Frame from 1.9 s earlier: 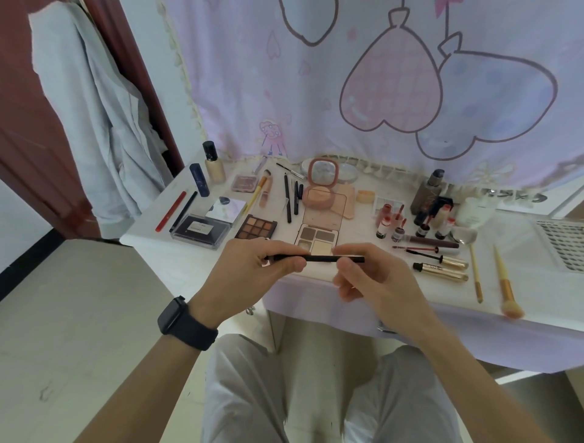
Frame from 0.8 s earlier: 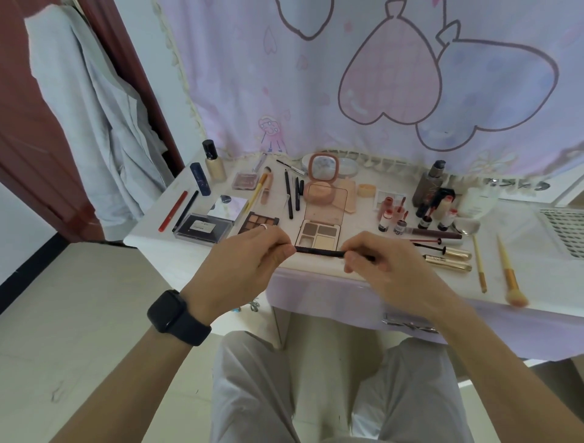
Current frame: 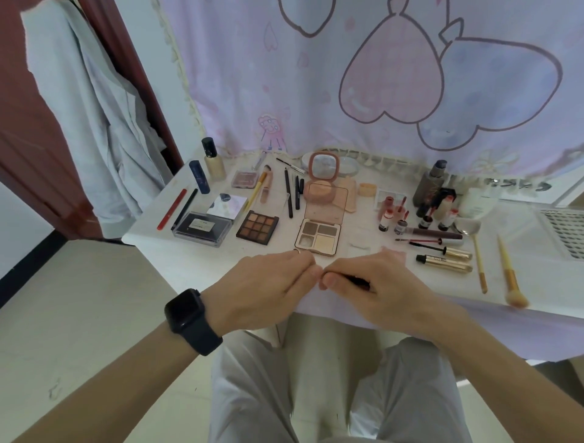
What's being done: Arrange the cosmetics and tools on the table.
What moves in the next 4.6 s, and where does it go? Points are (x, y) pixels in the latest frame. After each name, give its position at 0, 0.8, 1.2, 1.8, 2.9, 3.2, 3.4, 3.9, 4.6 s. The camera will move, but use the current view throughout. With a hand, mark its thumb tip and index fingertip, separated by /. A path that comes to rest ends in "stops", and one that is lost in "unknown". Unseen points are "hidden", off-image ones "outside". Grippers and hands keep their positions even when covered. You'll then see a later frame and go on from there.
thin black eyeliner pencil: (315, 272) (300, 260) (309, 267) (276, 231) (259, 174) (258, 158) (273, 159) (278, 179) (274, 180)
black eyeliner cap: (358, 281) (348, 256) (337, 266) (362, 222) (335, 174) (327, 146) (309, 142) (312, 139) (281, 173)
left hand: (320, 267)/(306, 284) (285, 255)/(276, 281) (315, 266)/(316, 265) (280, 232)/(288, 242) (261, 178)/(267, 179) (263, 155)/(258, 158) (277, 157)/(271, 160) (284, 179)/(268, 176) (274, 182)/(262, 173)
right hand: (325, 274)/(318, 282) (356, 250)/(354, 273) (344, 259)/(346, 288) (373, 216)/(375, 249) (331, 190)/(320, 190) (322, 161)/(317, 161) (309, 154)/(305, 150) (308, 153)/(307, 149) (290, 177)/(292, 170)

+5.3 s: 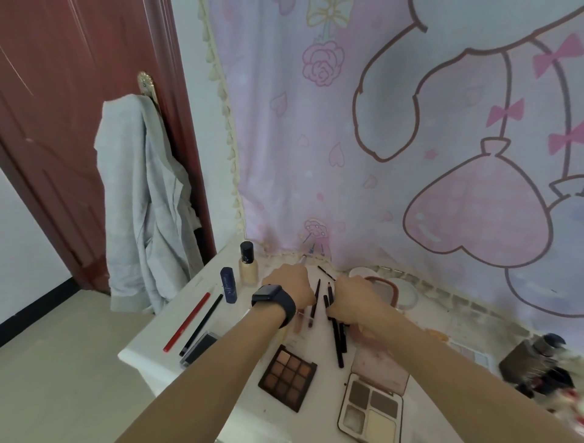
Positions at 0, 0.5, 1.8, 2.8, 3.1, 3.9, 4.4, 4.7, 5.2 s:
peach lip gloss tube: (300, 315) (300, 315) (339, 357) outside outside outside outside outside outside
lip gloss applicator wand: (297, 326) (297, 326) (379, 360) outside outside outside outside outside outside
left hand: (310, 294)/(305, 280) (277, 289)/(295, 277) (353, 359)/(359, 347) outside outside outside outside outside outside
right hand: (338, 307)/(343, 303) (315, 285)/(322, 290) (418, 346)/(402, 355) outside outside outside outside outside outside

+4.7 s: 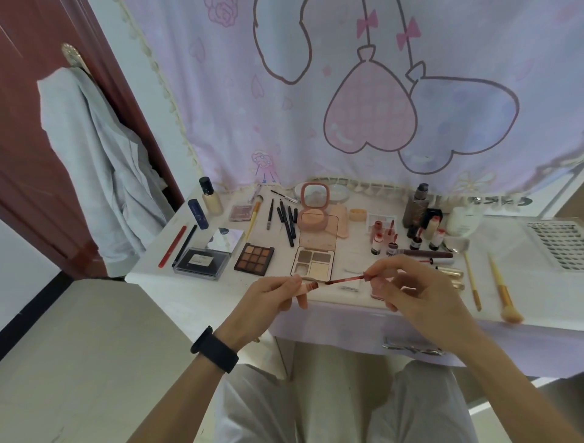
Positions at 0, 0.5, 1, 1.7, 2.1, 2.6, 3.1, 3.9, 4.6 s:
peach lip gloss tube: (302, 290) (326, 272) (357, 256) (383, 280) (440, 312) (449, 298) (449, 301) (450, 290) (452, 290)
lip gloss applicator wand: (365, 277) (420, 274) (458, 286) (440, 291) (467, 279) (494, 276) (466, 279) (443, 280) (445, 281)
left hand: (296, 274)/(303, 308) (326, 264)/(333, 284) (361, 256)/(361, 257) (389, 281)/(384, 278) (445, 306)/(436, 300) (453, 283)/(440, 289) (438, 289)/(440, 283) (446, 286)/(437, 280) (442, 291)/(439, 288)
right hand: (372, 283)/(369, 277) (436, 288)/(424, 270) (466, 294)/(463, 283) (456, 295)/(445, 289) (475, 287)/(468, 277) (498, 287)/(496, 277) (474, 280)/(465, 276) (451, 276)/(441, 270) (454, 279)/(441, 277)

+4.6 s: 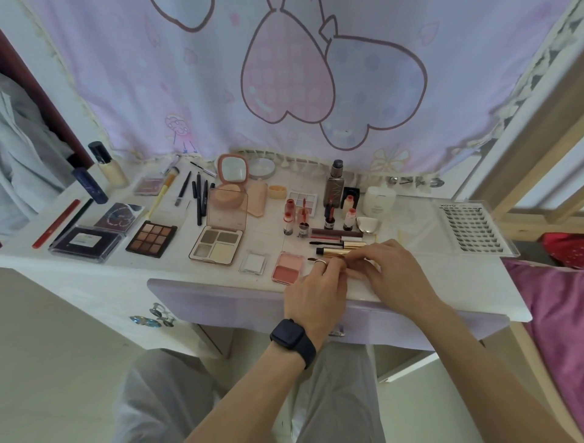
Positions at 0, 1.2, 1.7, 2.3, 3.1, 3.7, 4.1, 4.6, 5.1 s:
lip gloss applicator wand: (347, 264) (327, 263) stops
small clear-lidded eyeshadow quad: (149, 185) (149, 185) (149, 185) (145, 184) (146, 195) (213, 244) (216, 252) (209, 249) (199, 247)
left hand: (343, 274)/(340, 271) (227, 248)/(229, 236) (102, 206)/(109, 196) (125, 192)/(134, 186) (122, 184)/(136, 173) (207, 245)/(209, 230) (215, 248)/(217, 236) (200, 252)/(205, 232) (194, 245)/(194, 224)
right hand: (355, 261)/(344, 259) (305, 261)/(293, 248) (158, 191)/(150, 176) (139, 185)/(143, 181) (141, 199)/(142, 189) (219, 253)/(206, 237) (217, 263)/(211, 252) (208, 258)/(200, 239) (191, 253)/(187, 239)

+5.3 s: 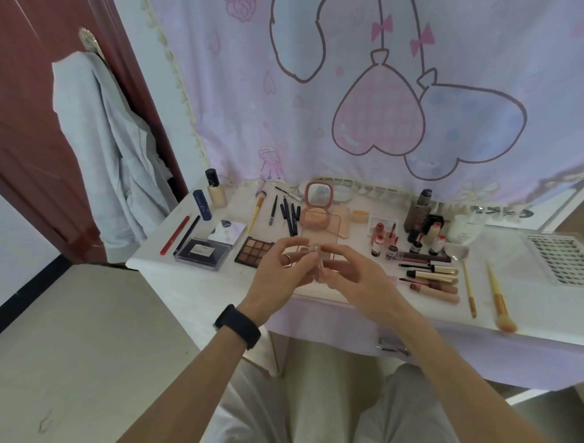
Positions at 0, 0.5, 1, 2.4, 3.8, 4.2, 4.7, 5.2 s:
small clear-lidded eyeshadow quad: (318, 261) (329, 267) (320, 248) (374, 228) (353, 249) stops
left hand: (316, 256)/(312, 242) (335, 267)/(343, 241) (311, 243)/(323, 232) (350, 282)/(345, 252) (314, 276)/(304, 248) (315, 277)/(304, 248) (311, 272)/(302, 248) (214, 267)/(206, 251)
right hand: (319, 270)/(315, 246) (329, 275)/(323, 242) (342, 248)/(336, 228) (396, 194)/(384, 193) (359, 212)/(357, 219) (360, 215)/(352, 214) (343, 211)/(334, 208) (252, 239)/(244, 227)

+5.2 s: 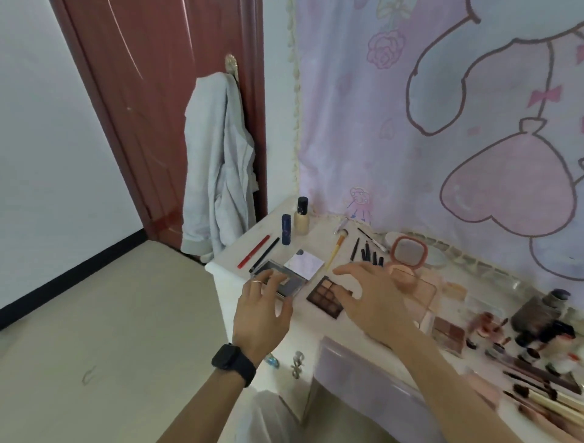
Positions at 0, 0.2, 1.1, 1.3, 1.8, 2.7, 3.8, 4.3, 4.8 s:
square silver mirrored compact: (304, 264) (304, 264) (336, 261) (358, 294) (396, 348) (423, 372) (418, 367) (413, 353) (413, 330)
left hand: (288, 300)/(284, 280) (285, 299)/(282, 284) (296, 289)/(295, 275) (345, 294)/(337, 276) (398, 329)/(399, 354) (432, 354)/(435, 365) (436, 399)/(422, 326) (428, 384)/(412, 313) (430, 362)/(404, 295)
right hand: (338, 286)/(333, 271) (310, 276)/(311, 258) (336, 282)/(337, 265) (357, 320)/(360, 299) (392, 392)/(406, 351) (422, 392)/(428, 342) (430, 386)/(415, 331) (428, 375)/(419, 324) (424, 351)/(419, 300)

